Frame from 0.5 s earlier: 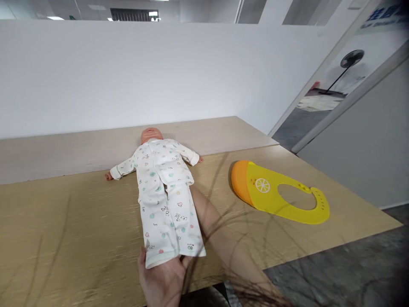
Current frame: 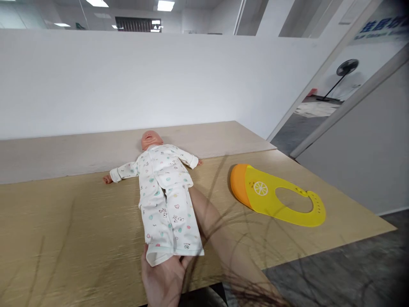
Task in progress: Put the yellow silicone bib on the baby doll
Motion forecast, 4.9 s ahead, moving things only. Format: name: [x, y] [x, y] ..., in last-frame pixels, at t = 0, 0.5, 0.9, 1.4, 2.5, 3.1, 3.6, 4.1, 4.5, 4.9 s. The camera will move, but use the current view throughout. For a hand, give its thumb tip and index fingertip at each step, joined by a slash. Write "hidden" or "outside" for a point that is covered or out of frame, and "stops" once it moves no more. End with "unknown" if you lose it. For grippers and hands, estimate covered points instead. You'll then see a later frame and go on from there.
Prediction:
left hand: [148, 244]/[155, 223] [150, 244]/[154, 223] [147, 266]/[158, 243] [173, 286]/[171, 274] [173, 264]/[173, 248] [179, 260]/[181, 241] [179, 265]/[178, 245] [175, 267]/[175, 250] stops

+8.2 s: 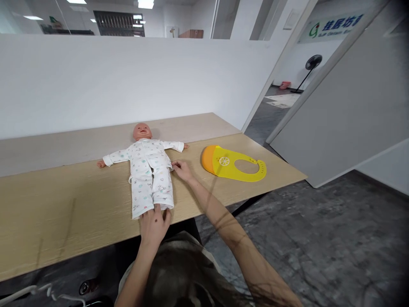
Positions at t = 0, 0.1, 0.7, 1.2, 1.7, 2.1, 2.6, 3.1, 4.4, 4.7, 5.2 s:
left hand: [165, 209]/[157, 206] [165, 208]/[157, 206] [166, 210]/[161, 204] [166, 211]/[162, 203] [165, 216]/[164, 205] [162, 218]/[164, 205] [161, 218]/[164, 204] [160, 218]/[164, 206] stops
right hand: [174, 166]/[171, 166] [174, 166]/[171, 166] [174, 167]/[171, 166] [176, 167]/[172, 166] [172, 220]/[162, 212] [168, 217]/[163, 204] [168, 212]/[164, 201] [166, 212]/[160, 206] [171, 208]/[163, 199] [170, 208]/[161, 200] [170, 210]/[164, 199]

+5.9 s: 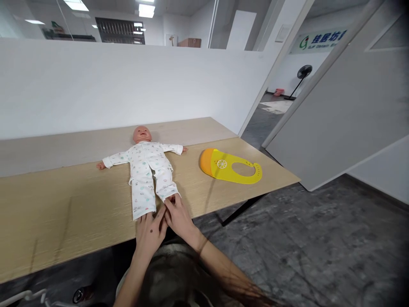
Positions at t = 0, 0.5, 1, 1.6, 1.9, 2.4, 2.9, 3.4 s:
left hand: [161, 218]/[164, 205] [162, 218]/[164, 204] [162, 219]/[163, 206] [160, 219]/[158, 204] [161, 219]/[159, 203] [160, 218]/[156, 204] [160, 218]/[156, 204] [160, 218]/[155, 200]

